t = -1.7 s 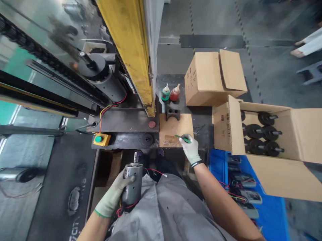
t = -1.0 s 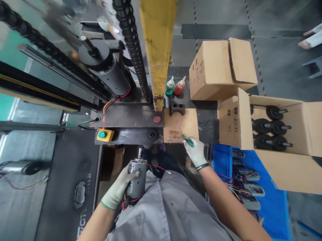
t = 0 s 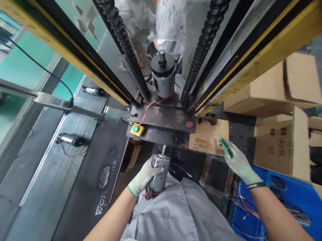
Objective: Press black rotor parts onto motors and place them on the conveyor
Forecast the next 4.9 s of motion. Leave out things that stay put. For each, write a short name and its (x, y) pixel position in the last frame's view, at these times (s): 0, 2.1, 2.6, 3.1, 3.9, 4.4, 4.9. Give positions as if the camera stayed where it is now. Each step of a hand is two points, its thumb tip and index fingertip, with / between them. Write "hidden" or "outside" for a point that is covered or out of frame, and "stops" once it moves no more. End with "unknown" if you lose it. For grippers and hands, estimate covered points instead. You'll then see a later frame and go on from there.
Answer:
grey motor with wires: (159, 173) (63, 191) (87, 160) (164, 130) (160, 86) (162, 81) (162, 81)
grey motor with black rotor: (164, 78) hidden (2, 172) hidden hidden hidden hidden
left hand: (165, 169)/(165, 158) outside/(49, 179) (61, 170)/(59, 145) (149, 149)/(147, 115) (151, 116)/(153, 118) (140, 133)/(148, 131) unknown

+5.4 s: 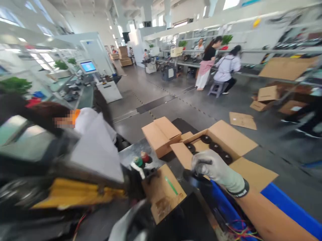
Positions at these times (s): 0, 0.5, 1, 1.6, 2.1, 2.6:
black rotor disc: (197, 178) outside (22, 224) (39, 219) (42, 216) (43, 215)
left hand: (158, 211)/(153, 183) outside (26, 228)/(24, 215) (29, 235)/(38, 214) (14, 234)/(36, 208) (17, 232)/(41, 207)
right hand: (199, 167)/(194, 171) outside (10, 235)/(23, 215) (43, 213)/(42, 208) (52, 208)/(45, 207) (51, 207)/(47, 207)

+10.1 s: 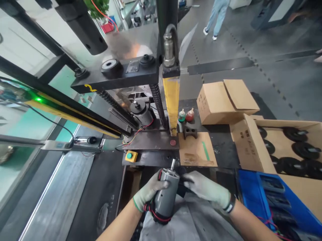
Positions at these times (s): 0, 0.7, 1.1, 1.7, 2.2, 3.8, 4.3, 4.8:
green brush: (206, 151) (206, 151) (206, 151) (206, 151) (206, 147) hidden hidden (158, 161)
grey motor with wires: (166, 194) (181, 189) (175, 188) (168, 187) (163, 187) hidden hidden hidden
left hand: (170, 184)/(174, 174) (186, 179)/(187, 170) (182, 177)/(181, 166) (173, 176)/(174, 167) (165, 171)/(167, 168) (99, 190)/(113, 172) unknown

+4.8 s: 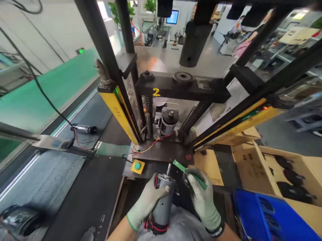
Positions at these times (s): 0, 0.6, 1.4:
green brush: (189, 174) (206, 183) (217, 162)
grey motor with wires: hidden (159, 200) (173, 200)
right hand: (189, 174)/(186, 173) (202, 183)/(202, 181) (220, 173)/(213, 167)

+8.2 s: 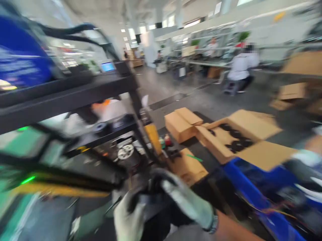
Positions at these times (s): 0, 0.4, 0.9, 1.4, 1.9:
black rotor disc: (151, 193) (132, 192) (115, 155) (117, 155) (115, 158)
left hand: (138, 202)/(143, 192) (128, 199)/(127, 187) (114, 161)/(112, 152) (109, 160)/(111, 150) (106, 161)/(111, 152)
right hand: (160, 185)/(149, 176) (139, 196)/(135, 180) (114, 159)/(115, 149) (119, 153)/(117, 149) (120, 153)/(117, 151)

